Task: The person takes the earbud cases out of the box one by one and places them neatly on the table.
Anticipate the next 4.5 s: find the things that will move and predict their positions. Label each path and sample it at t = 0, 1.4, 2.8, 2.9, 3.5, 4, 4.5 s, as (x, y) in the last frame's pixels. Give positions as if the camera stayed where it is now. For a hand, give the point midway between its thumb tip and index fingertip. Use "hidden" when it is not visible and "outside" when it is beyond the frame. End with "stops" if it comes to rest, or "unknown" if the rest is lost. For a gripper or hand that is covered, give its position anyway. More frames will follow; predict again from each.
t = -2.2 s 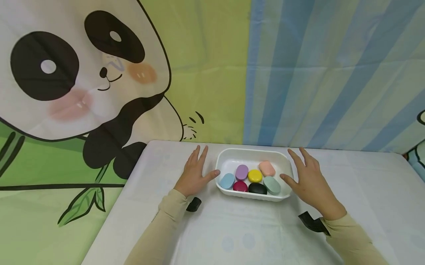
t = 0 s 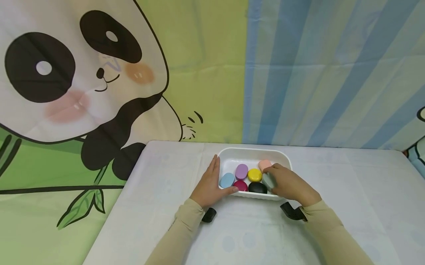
mint green earbud case: (269, 181) (290, 159) (300, 167) stops
right hand: (266, 183) (288, 159) (299, 165) (298, 166) (298, 161) (294, 157) (276, 162)

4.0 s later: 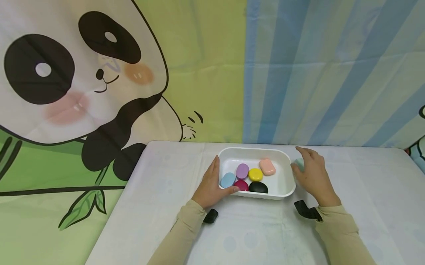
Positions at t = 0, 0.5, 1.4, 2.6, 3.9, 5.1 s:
peach pink earbud case: (267, 166) (267, 166) (263, 165) (264, 169) (278, 163) (305, 163)
right hand: (295, 156) (277, 161) (261, 165) (264, 168) (277, 163) (304, 159)

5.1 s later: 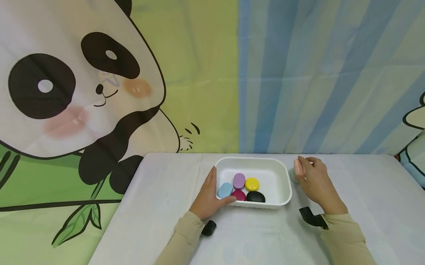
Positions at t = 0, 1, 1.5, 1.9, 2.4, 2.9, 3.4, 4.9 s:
peach pink earbud case: (299, 169) (308, 174) stops
right hand: (298, 166) (310, 174) (309, 173) (306, 169) (290, 167) (264, 171) (245, 175) (233, 181)

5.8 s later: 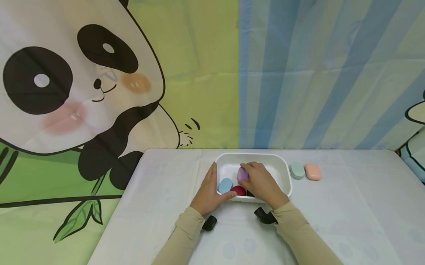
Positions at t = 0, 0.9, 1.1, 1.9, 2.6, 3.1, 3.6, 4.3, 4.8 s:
purple earbud case: (243, 174) (261, 170) (265, 170) (291, 169) (312, 168) (323, 166) (326, 167) (327, 169) (329, 170)
right hand: (239, 174) (257, 171) (261, 170) (287, 167) (308, 167) (320, 165) (323, 166) (322, 169) (318, 163)

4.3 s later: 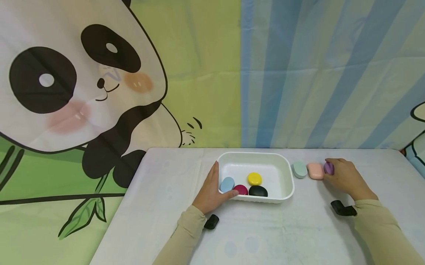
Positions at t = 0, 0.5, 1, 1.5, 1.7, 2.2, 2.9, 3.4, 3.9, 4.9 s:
right hand: (325, 168) (321, 163) (302, 163) (280, 164) (273, 166) (256, 170) (239, 174) (229, 180) (224, 183) (222, 184)

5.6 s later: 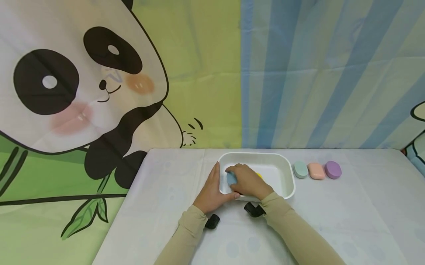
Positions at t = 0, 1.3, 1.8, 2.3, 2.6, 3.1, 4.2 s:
light blue earbud case: (232, 179) (256, 173) (269, 173) (283, 174) (289, 176) (301, 177) (303, 188)
right hand: (228, 179) (252, 173) (266, 174) (280, 174) (286, 175) (297, 177) (300, 187)

